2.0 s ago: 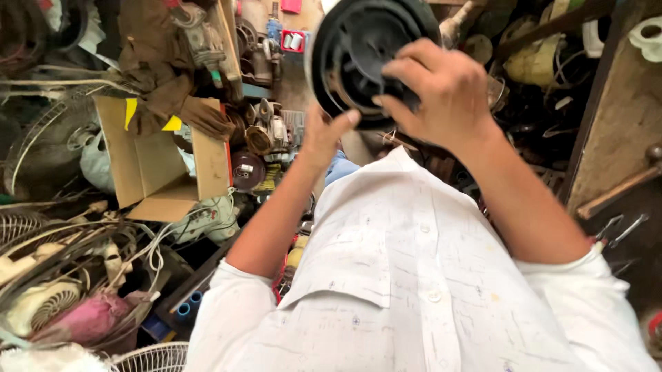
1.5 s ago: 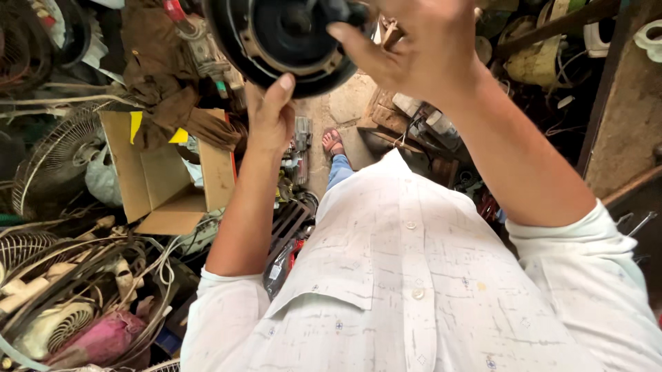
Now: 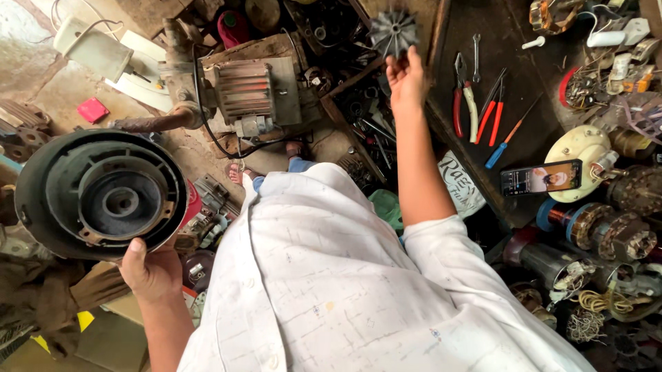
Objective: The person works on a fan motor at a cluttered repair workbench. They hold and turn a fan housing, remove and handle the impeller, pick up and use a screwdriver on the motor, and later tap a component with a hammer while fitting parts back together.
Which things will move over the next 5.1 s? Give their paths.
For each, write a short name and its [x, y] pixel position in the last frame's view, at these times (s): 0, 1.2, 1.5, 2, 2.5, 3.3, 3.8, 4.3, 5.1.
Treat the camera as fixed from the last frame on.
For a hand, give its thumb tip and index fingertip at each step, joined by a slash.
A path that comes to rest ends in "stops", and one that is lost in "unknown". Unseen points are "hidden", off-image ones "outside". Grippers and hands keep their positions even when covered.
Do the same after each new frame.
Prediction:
rusty round metal pump casing: [124, 203] [176, 191] [319, 64] outside [434, 2] [464, 17] stops
large white plastic impeller: hidden [157, 159] [184, 171] [191, 167] [226, 142] [195, 155] outside outside [435, 1]
black fan cover with grille: [112, 196] [195, 165] [184, 167] [189, 162] [234, 133] [202, 144] [176, 166] [201, 166] [168, 181]
large grey-green metal fan cover: [101, 193] [195, 163] [182, 165] [189, 161] [233, 136] [201, 142] [179, 166] [205, 168] [162, 183]
red plastic fan cover: [191, 204] hidden hidden hidden [182, 157] hidden hidden hidden hidden
left hand: [139, 241]/[123, 207] [215, 214]/[206, 189] [205, 219]/[198, 190] [214, 215]/[205, 189] [258, 183]/[211, 152] [243, 192]/[203, 164] [205, 221]/[194, 189] [235, 219]/[223, 199] [190, 235]/[172, 200]
right hand: [413, 42]/[406, 48] [217, 209]/[210, 199] [347, 93]/[352, 78] [459, 7]/[465, 3] [414, 34]/[422, 13] [222, 181]/[172, 121] outside outside [484, 19]/outside

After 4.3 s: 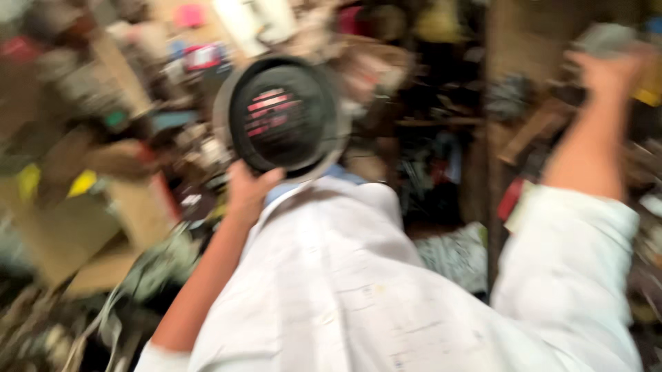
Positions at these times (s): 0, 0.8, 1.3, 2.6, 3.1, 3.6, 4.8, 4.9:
large white plastic impeller: [606, 40] [559, 97] [473, 90] hidden hidden hidden hidden hidden
black fan cover with grille: [279, 114] [254, 108] [254, 101] [252, 120] [263, 123] [261, 118] [251, 114] [255, 114]
large grey-green metal fan cover: [281, 118] [249, 107] [248, 98] [244, 117] [255, 120] [253, 116] [243, 109] [246, 109]
red plastic fan cover: hidden hidden hidden [295, 164] [310, 165] [308, 162] [300, 157] [303, 157]
left hand: [281, 175]/[276, 153] [246, 164]/[243, 126] [239, 149]/[240, 120] [248, 169]/[244, 138] [261, 173]/[255, 144] [258, 168]/[250, 139] [242, 161]/[242, 139] [245, 162]/[246, 138]
right hand: [557, 46]/[630, 22] [593, 134]/[566, 67] [515, 125]/[464, 82] unknown

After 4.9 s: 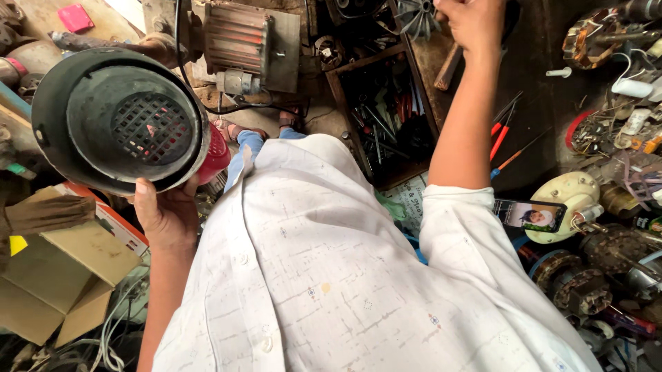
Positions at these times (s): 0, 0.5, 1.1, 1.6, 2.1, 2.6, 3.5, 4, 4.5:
black fan cover with grille: [134, 124] [145, 128] [146, 149] [143, 141] [135, 151] [128, 157] [123, 148] [116, 148] [116, 143]
large grey-green metal fan cover: [120, 122] [131, 125] [135, 147] [131, 141] [122, 150] [115, 156] [111, 148] [102, 149] [103, 147]
red plastic fan cover: [215, 152] [221, 155] [222, 168] [218, 164] [212, 172] [204, 175] [202, 171] [194, 168] [191, 165]
left hand: [141, 182]/[140, 153] [156, 184]/[155, 156] [161, 202]/[162, 177] [152, 196]/[153, 170] [144, 207]/[147, 181] [136, 212]/[144, 184] [131, 206]/[142, 179] [126, 203]/[135, 175] [126, 194]/[137, 167]
right hand: outside/[444, 1] [356, 36]/[353, 28] [291, 45]/[285, 41] [278, 57]/[284, 45] [278, 65]/[289, 58] [282, 49]/[282, 54] [288, 59]/[292, 55] [305, 48]/[303, 44] [305, 44]/[308, 32]

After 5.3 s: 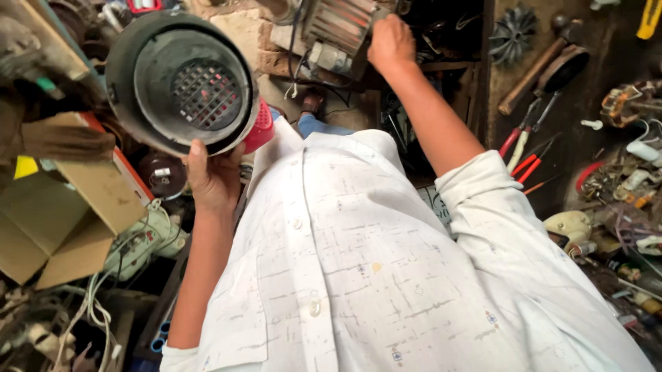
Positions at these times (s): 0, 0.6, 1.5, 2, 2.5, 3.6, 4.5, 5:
black fan cover with grille: [193, 88] [200, 83] [210, 76] [198, 72] [221, 46] [259, 74] hidden hidden
large grey-green metal fan cover: [182, 84] [191, 79] [203, 74] [190, 71] [221, 45] [239, 65] [103, 128] [142, 109]
red plastic fan cover: [260, 125] [259, 118] [263, 111] [256, 110] hidden hidden [197, 135] [224, 154]
left hand: [197, 143]/[199, 119] [199, 134]/[204, 111] [208, 117]/[214, 98] [203, 119]/[206, 98] [233, 115]/[225, 83] [260, 128]/[238, 105] [120, 189]/[140, 151] [146, 174]/[143, 139]
right hand: [375, 42]/[380, 28] [373, 38]/[373, 34] [366, 31]/[367, 30] [372, 33]/[366, 35] [376, 27]/[366, 28] [251, 126]/[254, 110] unknown

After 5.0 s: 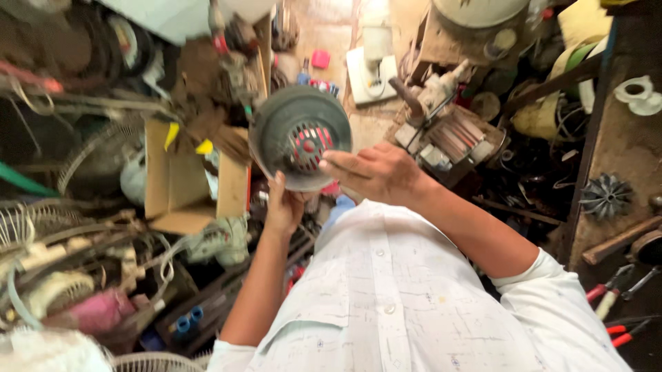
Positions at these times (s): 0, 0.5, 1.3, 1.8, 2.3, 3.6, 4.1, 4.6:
large grey-green metal fan cover: [300, 137] [263, 21] hidden hidden hidden hidden hidden hidden
red plastic fan cover: [330, 188] [276, 132] [226, 159] [243, 39] [258, 31] hidden hidden [224, 102]
left hand: [278, 175]/[287, 156] [222, 147]/[270, 135] [211, 185]/[229, 178] [236, 84]/[236, 70] [243, 65]/[253, 56] unknown
right hand: [353, 177]/[333, 164] [320, 70]/[306, 60] unknown

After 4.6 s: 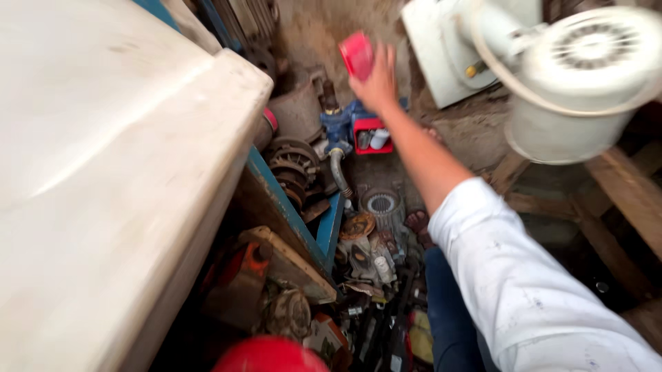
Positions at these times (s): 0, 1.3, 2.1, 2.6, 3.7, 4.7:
red plastic fan cover: [271, 356] outside outside outside hidden hidden
small red square lid: [358, 56] outside outside outside hidden hidden
left hand: [277, 361]/[274, 354] outside outside outside outside outside
right hand: [343, 69]/[378, 21] outside outside outside outside outside

